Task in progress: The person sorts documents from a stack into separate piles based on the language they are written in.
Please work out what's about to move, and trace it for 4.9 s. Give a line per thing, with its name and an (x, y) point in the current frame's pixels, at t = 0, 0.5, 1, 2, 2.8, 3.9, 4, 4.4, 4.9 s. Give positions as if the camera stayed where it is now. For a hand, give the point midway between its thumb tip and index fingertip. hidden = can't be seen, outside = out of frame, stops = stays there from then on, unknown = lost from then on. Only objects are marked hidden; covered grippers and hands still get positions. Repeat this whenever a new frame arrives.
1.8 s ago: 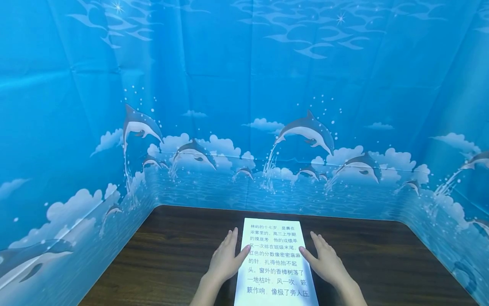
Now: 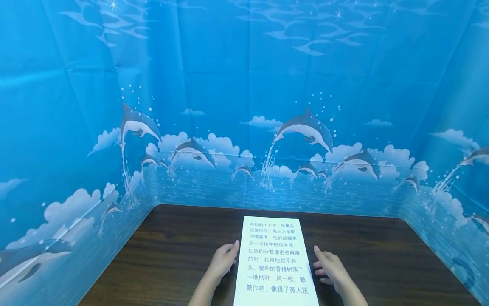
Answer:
left hand: (230, 244) (230, 248) (230, 250) (227, 250) (236, 267) (234, 268) (234, 267) (233, 265) (228, 261)
right hand: (313, 252) (311, 257) (310, 257) (310, 261) (301, 271) (302, 272) (303, 272) (303, 269) (298, 264)

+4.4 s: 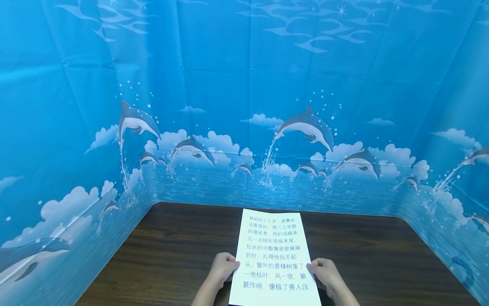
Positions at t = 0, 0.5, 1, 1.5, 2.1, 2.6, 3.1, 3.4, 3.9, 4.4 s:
white sheet with Chinese text: (273, 251) (269, 248) (260, 243) (246, 241) (227, 241) (214, 242) (207, 243) (205, 245) (204, 247) (204, 249)
left hand: (233, 264) (228, 261) (219, 256) (204, 254) (184, 256) (171, 256) (161, 257) (159, 258) (157, 261) (157, 264)
right hand: (303, 268) (298, 264) (289, 259) (274, 254) (256, 251) (243, 253) (235, 256) (232, 259) (229, 262) (230, 263)

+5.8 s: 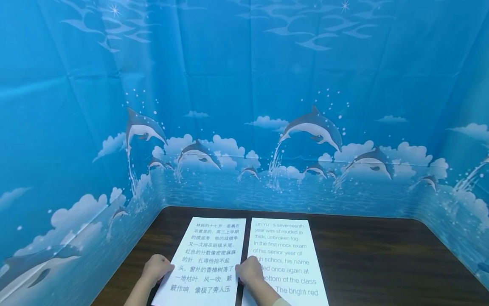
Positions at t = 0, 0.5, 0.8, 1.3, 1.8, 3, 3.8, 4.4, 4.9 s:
left hand: (164, 270) (163, 270) (162, 270) (162, 264) (169, 258) (203, 244) (218, 244) (229, 248) (235, 250)
right hand: (234, 269) (233, 269) (234, 267) (236, 265) (251, 251) (287, 238) (301, 241) (312, 249) (318, 254)

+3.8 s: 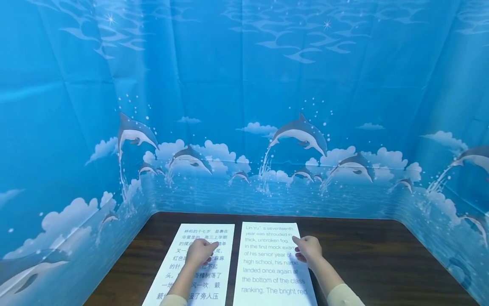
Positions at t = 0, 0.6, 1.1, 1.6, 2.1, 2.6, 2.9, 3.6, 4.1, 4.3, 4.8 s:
left hand: (209, 247) (221, 250) (227, 253) (230, 255) (231, 255) (232, 259) (234, 263) (236, 263) (235, 261) stops
right hand: (291, 242) (301, 249) (306, 254) (305, 255) (305, 255) (301, 257) (299, 262) (300, 264) (299, 261) stops

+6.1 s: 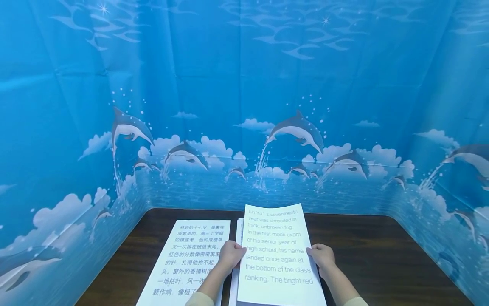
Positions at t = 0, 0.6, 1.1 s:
white sheet with English text: (277, 248) (284, 249) (291, 249)
left hand: (239, 251) (245, 251) (252, 250)
right hand: (303, 251) (309, 253) (318, 253)

